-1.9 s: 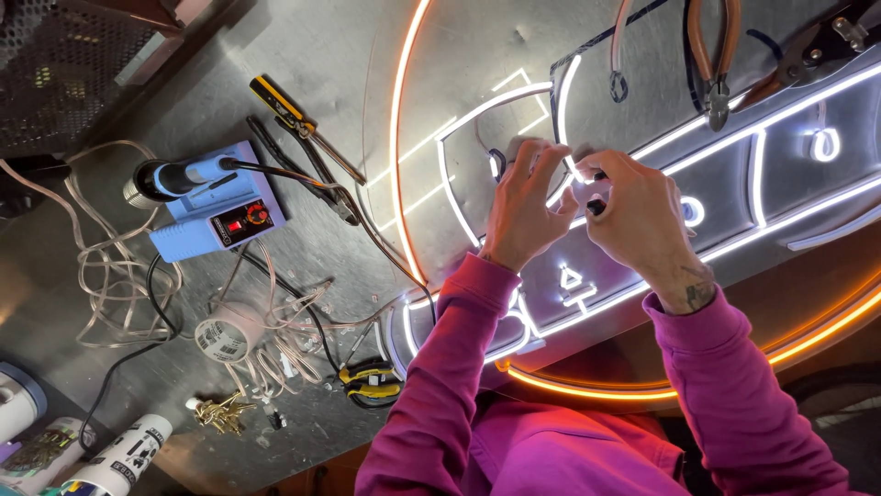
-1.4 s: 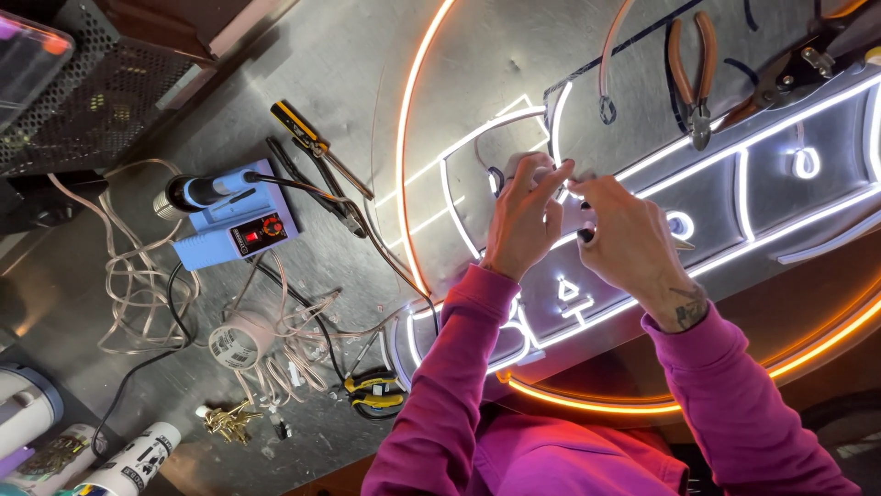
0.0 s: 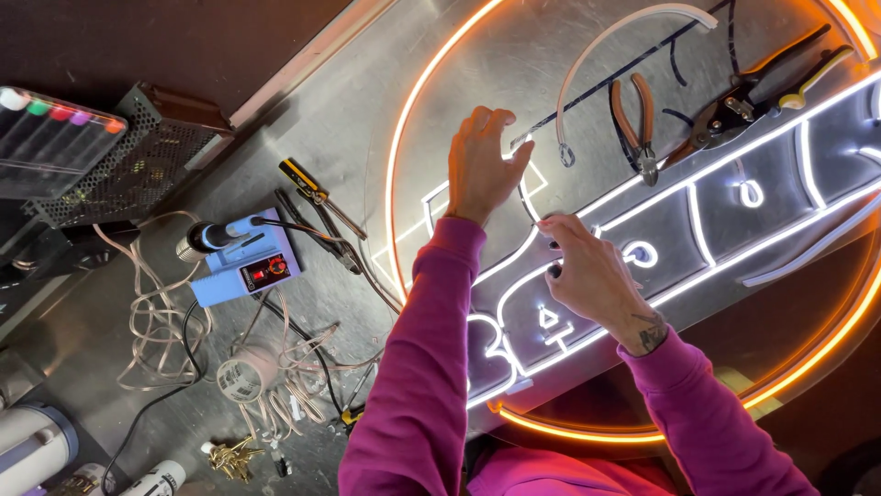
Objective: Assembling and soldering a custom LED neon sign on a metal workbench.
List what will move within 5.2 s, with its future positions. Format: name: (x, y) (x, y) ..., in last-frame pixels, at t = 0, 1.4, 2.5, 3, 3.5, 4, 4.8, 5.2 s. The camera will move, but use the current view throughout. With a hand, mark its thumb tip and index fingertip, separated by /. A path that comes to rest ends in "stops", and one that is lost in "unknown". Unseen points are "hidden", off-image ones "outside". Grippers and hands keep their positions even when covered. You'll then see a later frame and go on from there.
short white LED neon strip: (522, 185) (526, 197) (528, 177) (527, 174) (536, 171) (533, 199) stops
red and black needle-nose pliers: (555, 258) (563, 238) (577, 222) (570, 223) (572, 222) (562, 225) (563, 232) (560, 238)
left hand: (521, 143)/(516, 126) (520, 151)/(516, 138) (531, 212)/(545, 214) (533, 208)/(538, 203) (524, 205)/(535, 176) (523, 196)/(533, 195) (521, 203)/(530, 206) (519, 205)/(529, 199)
right hand: (555, 267)/(539, 230) (552, 247)/(547, 217) (560, 235)/(556, 213) (557, 234)/(552, 212) (555, 233)/(553, 213) (555, 235)/(546, 219) stops

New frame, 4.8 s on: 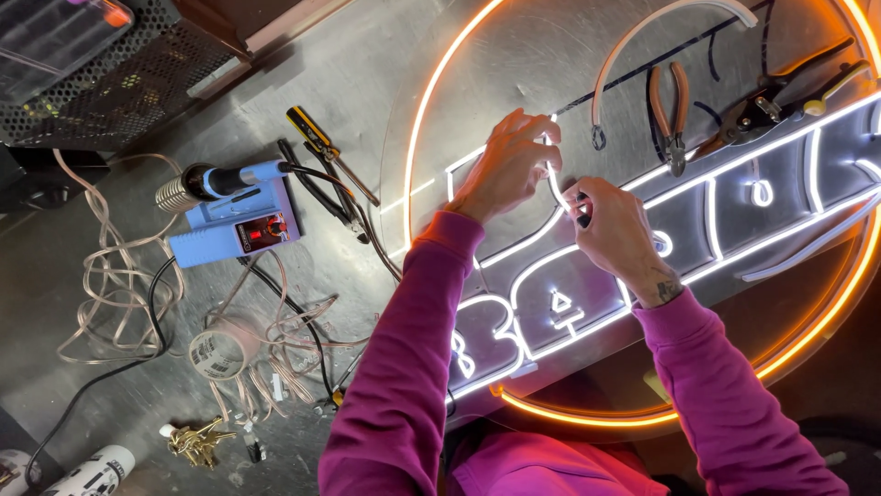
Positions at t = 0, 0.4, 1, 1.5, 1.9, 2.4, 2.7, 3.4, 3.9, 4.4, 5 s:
short white LED neon strip: (552, 174) (549, 171) (551, 160) (548, 150) (550, 144) (550, 143) (550, 139) (552, 162) (547, 152) (551, 148) (558, 154)
red and black needle-nose pliers: (582, 208) (580, 214) (579, 208) (573, 215) (574, 215) (572, 216) (571, 215) (564, 206) (561, 198) (563, 189) (563, 191)
left hand: (543, 174)/(555, 177) (541, 176)/(554, 170) (532, 150)/(568, 126) (558, 140)/(563, 97) (556, 128)/(554, 110) (556, 123)/(552, 102) (552, 126)/(551, 109) (551, 122)/(547, 109) (540, 120)/(530, 102) (550, 124)/(545, 102) (548, 142)/(567, 126)
right hand: (578, 210)/(569, 200) (572, 210)/(565, 195) (559, 206)/(567, 186) (560, 206)/(561, 185) (562, 207)/(565, 184) (560, 208)/(565, 190) (560, 208)/(566, 190) (565, 208)/(570, 181) (603, 215)/(578, 159) (611, 215)/(585, 157) (604, 219)/(585, 163)

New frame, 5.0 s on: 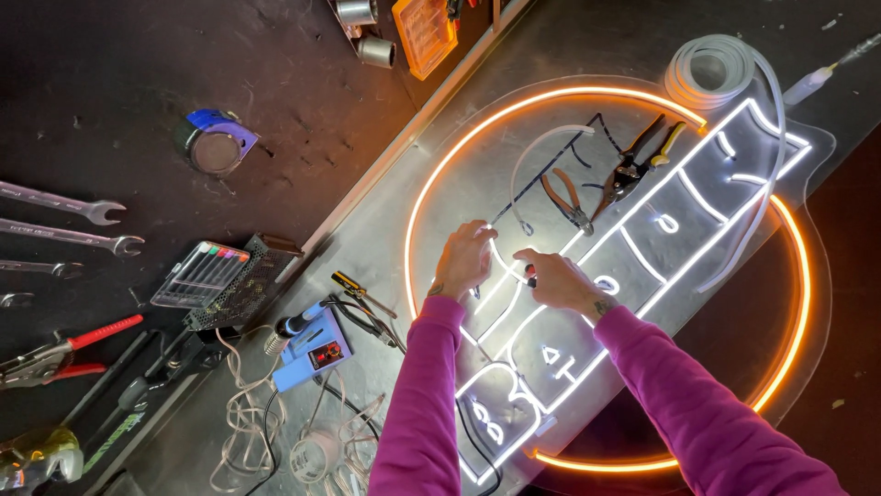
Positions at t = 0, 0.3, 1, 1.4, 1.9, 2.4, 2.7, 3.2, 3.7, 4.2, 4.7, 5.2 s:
short white LED neon strip: (497, 256) (500, 256) (503, 254) (508, 253) (504, 273) (496, 278) (494, 266) (507, 291) stops
red and black needle-nose pliers: (530, 276) (532, 274) (593, 308) (626, 349) stops
small translucent glue bottle: (807, 87) (807, 87) (807, 87) (807, 87) (703, 147) (608, 202) (549, 236) (498, 269) (495, 287) (496, 300) (497, 300) (477, 286)
left hand: (486, 252)/(496, 239) (487, 252)/(495, 239) (489, 250)/(499, 235) (498, 250)/(509, 231) (491, 263)/(505, 242) (479, 258)/(493, 241) (498, 283)/(495, 256) (538, 300)/(531, 297) (530, 310)/(524, 303) (540, 311)/(526, 302) stops
right hand: (540, 288)/(518, 256) (539, 290)/(517, 258) (580, 318)/(579, 295) (629, 289)/(634, 259) unknown

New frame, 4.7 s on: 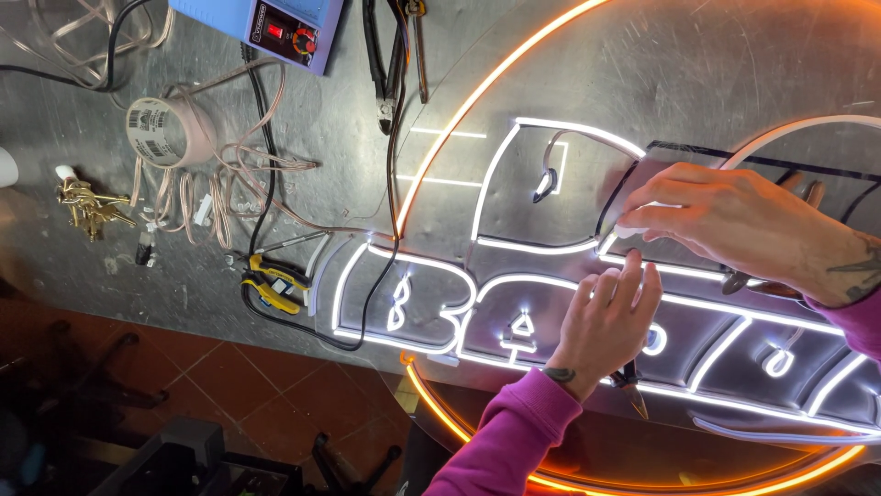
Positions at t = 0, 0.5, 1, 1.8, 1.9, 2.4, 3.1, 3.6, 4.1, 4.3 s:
short white LED neon strip: (613, 234) (613, 234) (613, 234) (613, 234) (613, 234) (613, 234) (661, 185) (614, 229) (623, 213) (623, 210)
small translucent glue bottle: (633, 225) (658, 192) (691, 155) outside outside outside outside stops
left hand: (637, 286)/(646, 263) (637, 288)/(645, 268) (634, 288)/(645, 267) (630, 305)/(645, 276) (625, 307)/(646, 275) (679, 212)/(679, 219) (683, 188)/(706, 147) (671, 192)/(694, 162) (665, 193)/(672, 185) (667, 191)/(674, 183)
right hand: (667, 238)/(628, 220) (677, 199)/(642, 186) (704, 162)/(682, 147) outside outside outside (633, 247)/(644, 240) (620, 250)/(628, 240) (611, 261)/(629, 243) (610, 262)/(631, 242)

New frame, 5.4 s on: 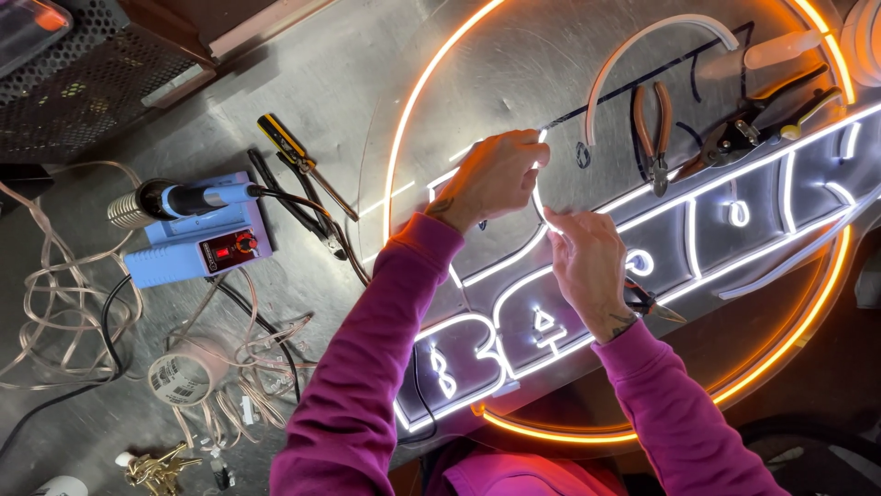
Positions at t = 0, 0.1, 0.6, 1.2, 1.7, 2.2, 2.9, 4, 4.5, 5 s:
short white LED neon strip: (535, 186) (534, 185) (536, 183) (534, 171) (534, 170) (534, 171) (527, 179) (488, 190) (502, 185) (514, 187)
left hand: (533, 170)/(544, 161) (533, 170)/(543, 160) (535, 173)/(540, 161) (541, 173)/(549, 134) (543, 169)/(546, 133) (544, 168)/(545, 134) (546, 168)/(556, 132) (555, 126)/(564, 105) (544, 131)/(537, 112) (549, 126)/(529, 123)

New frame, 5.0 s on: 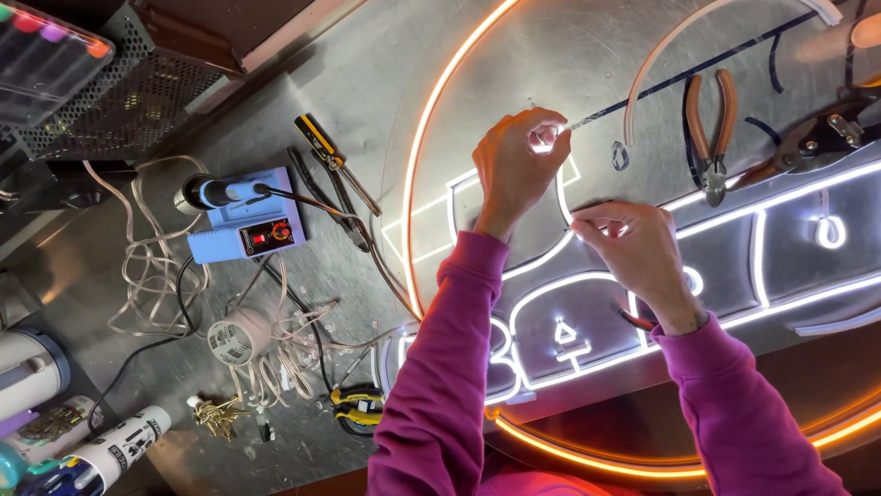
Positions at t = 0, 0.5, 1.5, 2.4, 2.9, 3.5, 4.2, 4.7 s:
short white LED neon strip: (560, 185) (562, 180) (578, 152) (572, 160) stops
left hand: (576, 127)/(560, 124) (576, 129)/(563, 125) (589, 145)/(583, 115) (584, 137)/(574, 126) (585, 142)/(586, 114) (572, 141)/(573, 121) (568, 149)/(570, 129) (572, 146)/(571, 118)
right hand: (577, 226)/(573, 220) (579, 225)/(572, 217) (594, 217)/(583, 197) (591, 220)/(582, 207) (597, 218)/(586, 212) (575, 215)/(585, 212) (577, 221)/(588, 226) (585, 226)/(586, 216)

